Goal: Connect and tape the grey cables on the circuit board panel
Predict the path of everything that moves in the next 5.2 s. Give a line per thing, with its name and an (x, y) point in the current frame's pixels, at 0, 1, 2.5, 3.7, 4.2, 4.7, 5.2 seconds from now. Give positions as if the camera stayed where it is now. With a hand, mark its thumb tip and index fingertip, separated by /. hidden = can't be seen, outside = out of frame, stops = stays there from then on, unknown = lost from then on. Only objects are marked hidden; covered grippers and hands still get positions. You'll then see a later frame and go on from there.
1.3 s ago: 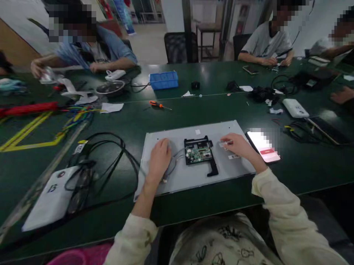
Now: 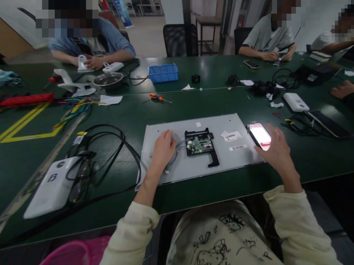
small white tape piece: (199, 124) (199, 124) (199, 121) (190, 129) (189, 130) stops
left hand: (175, 139)/(174, 132) (175, 140)/(174, 133) (197, 124)/(202, 121) (187, 128)/(190, 127) (188, 131)/(190, 130) (190, 132)/(190, 128) (192, 125)/(193, 122)
right hand: (256, 145)/(270, 125) (223, 138)/(223, 135) (206, 136)/(203, 132) (206, 137)/(202, 132) (206, 137)/(203, 132) (206, 137)/(202, 131) (220, 130)/(217, 126)

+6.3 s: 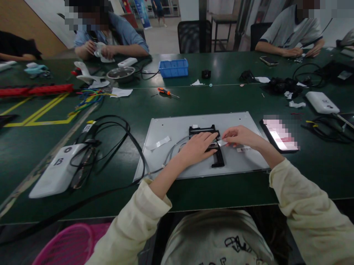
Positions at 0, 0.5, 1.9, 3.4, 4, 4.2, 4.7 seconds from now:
long white tape strip: (160, 144) (160, 144) (162, 145) (172, 158) (174, 158) (174, 159) (172, 156)
left hand: (216, 150)/(218, 135) (214, 151)/(222, 143) (164, 146)/(164, 140) (171, 158)/(176, 155) (174, 167)/(178, 153) (175, 166)/(179, 154) (172, 161)/(170, 150)
right hand: (223, 141)/(222, 141) (222, 143)/(223, 140) (222, 136)/(220, 137) (183, 159)/(182, 160) (182, 163)/(183, 164) (182, 167)/(182, 166) (180, 181)/(176, 170)

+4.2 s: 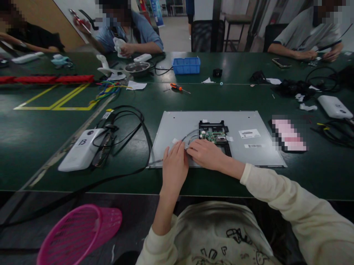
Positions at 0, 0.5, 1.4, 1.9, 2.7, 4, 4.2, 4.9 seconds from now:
long white tape strip: (184, 146) (182, 145) (183, 146) (186, 147) (174, 136) stops
left hand: (184, 153)/(188, 143) (181, 149)/(179, 139) (181, 148)/(181, 141) (194, 151)/(192, 141) (176, 144)/(180, 141) (204, 121)/(204, 120) stops
right hand: (190, 155)/(190, 154) (188, 167)/(185, 157) (191, 162)/(191, 162) (234, 132)/(227, 130) (232, 139)/(228, 134) (232, 131)/(227, 126) (225, 127)/(221, 122) (212, 126)/(208, 124)

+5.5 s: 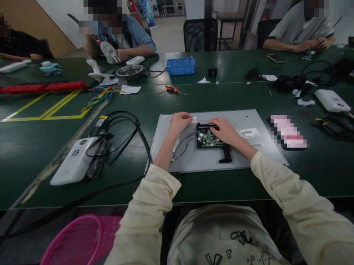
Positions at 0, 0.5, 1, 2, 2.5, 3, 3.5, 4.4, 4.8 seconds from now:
small white tape piece: (194, 119) (197, 120) (193, 120) (193, 120) (193, 120) (190, 121) (192, 120) (207, 119) (207, 123)
left hand: (192, 119)/(193, 119) (194, 120)/(196, 121) (190, 121)/(191, 116) (197, 125)/(202, 124) (190, 119)/(193, 116) (192, 123)/(193, 120) (192, 123)/(193, 119) (208, 119)/(206, 119) (207, 122)/(210, 123)
right hand: (212, 128)/(207, 126) (212, 128)/(207, 126) (211, 128)/(206, 126) (210, 127)/(205, 125) (210, 127)/(204, 124) (219, 119)/(213, 117) (230, 121)/(225, 120) (214, 130)/(206, 122) (212, 128)/(205, 122)

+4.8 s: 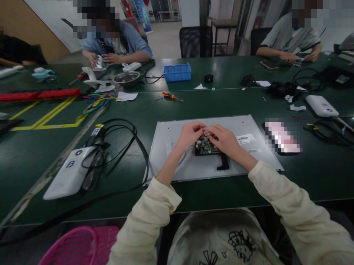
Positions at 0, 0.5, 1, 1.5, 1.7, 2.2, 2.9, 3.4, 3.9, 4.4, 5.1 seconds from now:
small white tape piece: (206, 132) (196, 130) hidden hidden hidden hidden (198, 130) hidden hidden hidden hidden
short white tape strip: hidden hidden hidden hidden hidden hidden (233, 138) (234, 140) (229, 141) (225, 143) (226, 143)
left hand: (205, 131)/(208, 131) (197, 134)/(199, 132) (194, 132)/(197, 133) (194, 131)/(197, 133) (194, 131)/(197, 133) (194, 132)/(196, 132) (195, 131)/(197, 127) (198, 132)/(201, 131) (199, 131)/(199, 134) (202, 130)/(209, 126) (218, 148)/(226, 148)
right hand: (210, 136)/(203, 130) (211, 128)/(208, 128) (202, 130)/(200, 132) (203, 131)/(200, 133) (202, 132)/(199, 133) (204, 132)/(198, 132) (232, 135)/(229, 131) (237, 139)/(231, 137) (231, 140)/(226, 137) (229, 144)/(227, 144) (226, 145)/(224, 143)

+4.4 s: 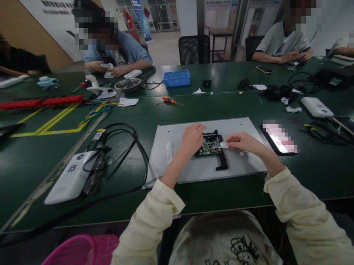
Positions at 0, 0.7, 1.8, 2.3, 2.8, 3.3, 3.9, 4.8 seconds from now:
long white tape strip: (169, 152) (169, 152) (170, 153) (167, 138) (181, 159) stops
grey cables: (180, 157) (180, 157) (180, 157) (180, 157) (180, 157) (185, 152) stops
left hand: (201, 133)/(208, 129) (217, 149)/(225, 149) (171, 145)/(173, 139) (157, 132)/(158, 130) (175, 150)/(176, 149) (183, 165)/(186, 157) (183, 163)/(184, 157) (184, 164)/(183, 158)
right hand: (228, 145)/(226, 145) (225, 147)/(224, 144) (223, 143)/(220, 143) (225, 140)/(219, 137) (199, 170)/(190, 158) (189, 186)/(184, 170) (192, 187)/(186, 173) (194, 179)/(187, 173)

